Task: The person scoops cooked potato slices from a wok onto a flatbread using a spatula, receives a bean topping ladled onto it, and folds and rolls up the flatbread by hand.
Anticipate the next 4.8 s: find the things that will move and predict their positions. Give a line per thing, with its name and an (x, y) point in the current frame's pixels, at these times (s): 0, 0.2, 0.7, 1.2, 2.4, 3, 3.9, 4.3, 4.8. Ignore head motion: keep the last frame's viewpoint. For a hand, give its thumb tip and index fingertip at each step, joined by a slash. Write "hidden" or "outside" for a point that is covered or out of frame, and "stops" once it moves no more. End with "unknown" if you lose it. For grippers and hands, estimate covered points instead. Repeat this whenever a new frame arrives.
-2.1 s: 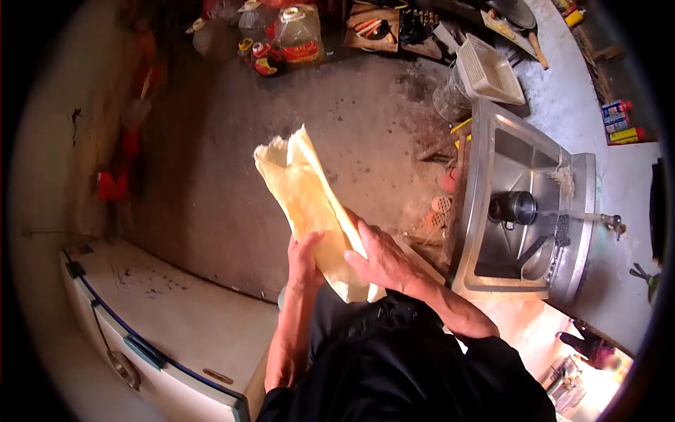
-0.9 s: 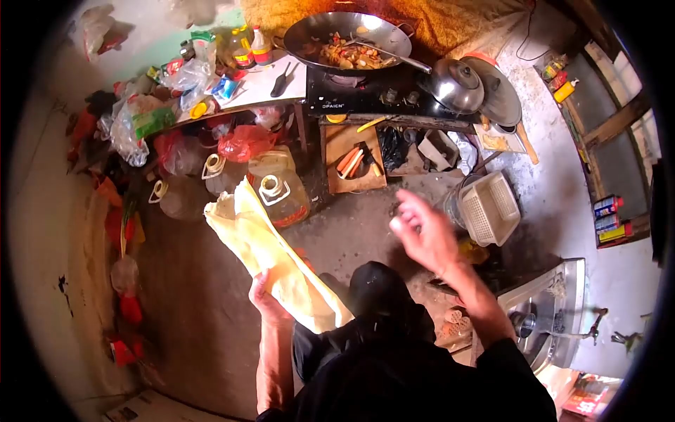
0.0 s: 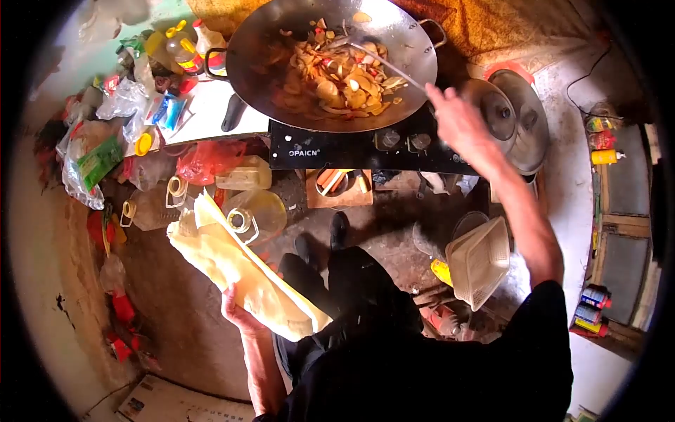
pale yellow flatbread: (243, 266) (240, 251) (232, 232) (226, 214) (223, 217) (213, 212) (214, 189) (256, 130) (284, 97)
long metal spatula: (390, 68) (427, 42) (415, 58) (356, 58) (331, 71) (315, 85) (328, 96) (337, 74) (324, 112)
left hand: (228, 284)/(247, 252) (228, 267)/(246, 240) (213, 246)/(239, 223) (205, 224)/(232, 204) (199, 227)/(223, 209) (194, 221)/(220, 201) (183, 203)/(211, 184) (217, 129)/(251, 115) (224, 85)/(271, 67)
right hand: (447, 115)/(436, 89) (482, 98)/(474, 76) (460, 100)/(453, 88) (424, 121)/(412, 107) (420, 155)/(415, 136) (405, 158)/(391, 152) (429, 189)/(408, 171) (467, 221)/(443, 195) (422, 309)/(429, 265)

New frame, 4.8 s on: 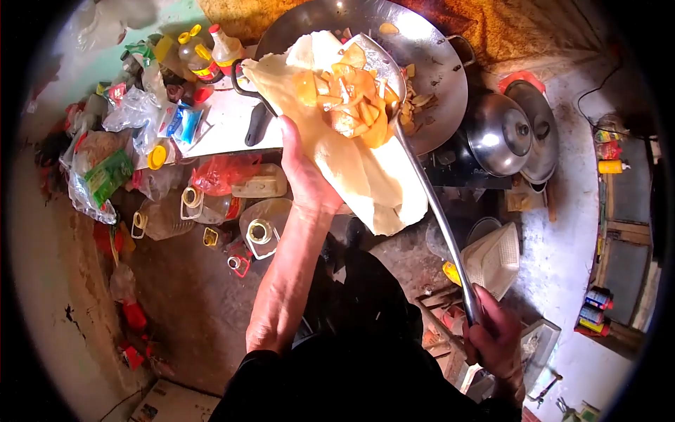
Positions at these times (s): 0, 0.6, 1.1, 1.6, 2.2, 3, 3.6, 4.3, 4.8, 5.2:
pale yellow flatbread: (343, 132) (336, 130) (347, 142) (351, 136) (355, 129) (363, 131) (360, 130) (365, 133) (369, 132) (374, 130)
long metal spatula: (425, 185) (437, 192) (437, 191) (429, 152) (449, 175) (494, 146) (501, 146) (462, 174) (462, 165) (476, 160)
left hand: (279, 118)/(322, 94) (263, 114)/(310, 87) (286, 122)/(330, 99) unknown
right hand: (467, 329)/(471, 291) (475, 348)/(481, 307) (478, 331)/(474, 292) (459, 299)/(470, 258) (493, 327)/(505, 293) (509, 319)/(525, 281) (524, 327)/(537, 286) (518, 329)/(526, 287) (522, 320)/(527, 283) (522, 311)/(534, 268)

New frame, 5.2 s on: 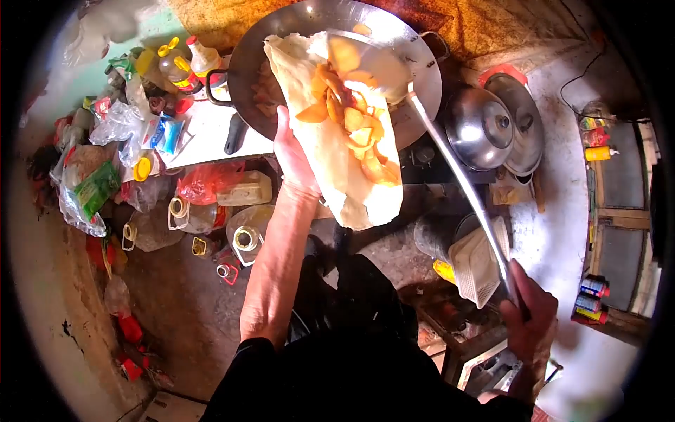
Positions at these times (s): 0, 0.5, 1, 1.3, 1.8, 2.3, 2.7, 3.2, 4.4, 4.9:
pale yellow flatbread: (340, 131) (335, 132) (332, 133) (308, 124) (309, 128) (349, 143) (395, 163) (378, 181) (471, 288) (456, 292)
long metal spatula: (445, 153) (421, 151) (430, 153) (470, 151) (504, 143) (553, 170) (594, 272) hidden hidden hidden
left hand: (275, 108)/(325, 82) (275, 108)/(319, 86) (267, 114)/(301, 103) (268, 110)/(296, 108) (305, 125)/(328, 127) (390, 164)/(404, 169) (424, 188)/(433, 194) (362, 190)/(388, 190) (463, 248)/(495, 251) (435, 240)/(475, 247)
right hand: (505, 305)/(514, 260) (490, 296)/(496, 252) (473, 291)/(485, 253) (455, 279)/(492, 232) (502, 192)/(476, 214) (529, 210)/(522, 212) (553, 295)/(558, 292) (536, 330)/(548, 322) (457, 363)/(471, 327) (423, 367)/(430, 338)

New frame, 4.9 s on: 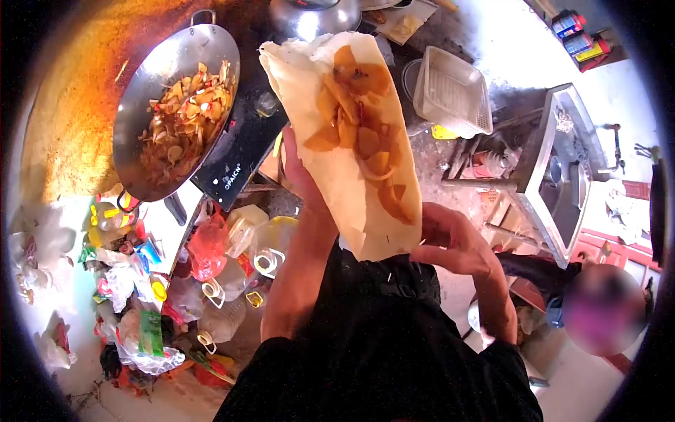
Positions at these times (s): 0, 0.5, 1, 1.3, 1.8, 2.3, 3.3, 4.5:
pale yellow flatbread: (353, 145) (340, 178) (323, 181) (320, 164) (324, 164) (304, 162) (284, 152) (414, 179)
left hand: (279, 131)/(317, 93) (285, 159)/(325, 131) (276, 158)/(308, 128) (262, 135)/(293, 106) (259, 116)/(296, 85) (240, 128)/(286, 88) (233, 138)/(261, 104) (369, 164)/(432, 171)
right hand: (413, 247)/(401, 209) (372, 91)/(366, 101) (354, 103)/(352, 111) (406, 168)/(399, 141) (383, 236)/(384, 234) (347, 248)/(333, 246) (320, 235)/(337, 213) (413, 251)/(429, 221)

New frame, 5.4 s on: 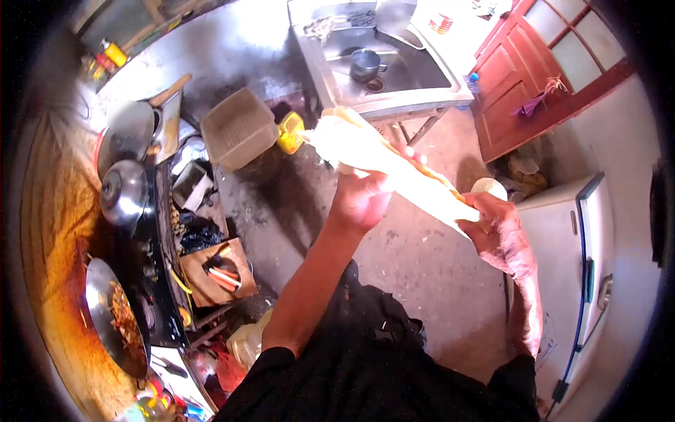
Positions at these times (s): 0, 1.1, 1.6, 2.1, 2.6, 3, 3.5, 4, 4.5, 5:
pale yellow flatbread: (390, 169) (590, 157) (592, 125) (580, 89) (560, 87) (537, 70) (502, 49) (500, 59) (497, 65) (494, 66)
left hand: (384, 184)/(387, 129) (596, 143)/(600, 137) (598, 108)/(598, 111) (568, 57)/(578, 77) (564, 70)/(565, 74) (534, 58)/(531, 57) (512, 48)/(500, 47) (497, 48)/(497, 54) (481, 46)/(483, 47) (476, 48)/(481, 49)
right hand: (463, 225)/(461, 199) (580, 178)/(589, 163) (588, 143)/(592, 136) (578, 110)/(581, 102) (566, 110)/(568, 100) (559, 98)/(559, 86) (525, 82)/(523, 71) (517, 79)/(511, 80) (513, 76)/(504, 78) (513, 79)/(503, 82)

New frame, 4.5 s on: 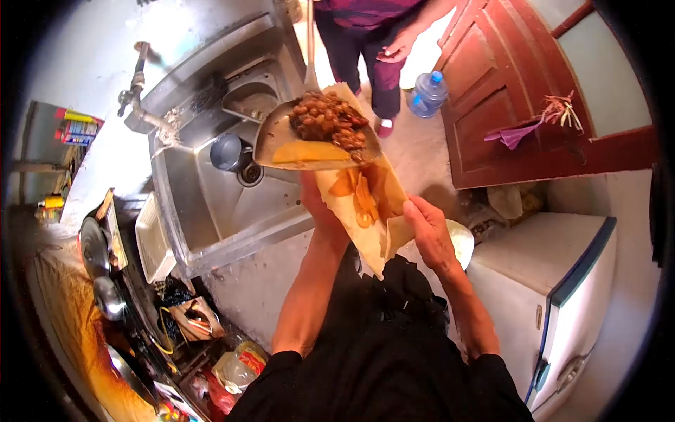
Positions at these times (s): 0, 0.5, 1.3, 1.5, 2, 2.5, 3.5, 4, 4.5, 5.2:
pale yellow flatbread: (359, 188) (352, 190) (353, 204) (353, 207) (354, 207) (352, 208) (348, 209) (350, 209) (353, 211) (348, 221)
left hand: (304, 163)/(330, 138) (289, 179)/(327, 146) (291, 185)/(329, 157) (290, 186)/(327, 157) (285, 186)/(325, 154) (288, 186)/(315, 157) (289, 190)/(327, 161) (291, 190)/(332, 160) (289, 193)/(332, 161) (288, 198)/(333, 162)
right hand: (406, 203)/(391, 197) (404, 209)/(387, 206) (404, 227)/(388, 223) (404, 230)/(389, 227) (405, 230)/(388, 228) (405, 230)/(389, 226) (402, 231)/(387, 227) (402, 233)/(388, 227) (405, 234)/(391, 226) (405, 240)/(390, 231)

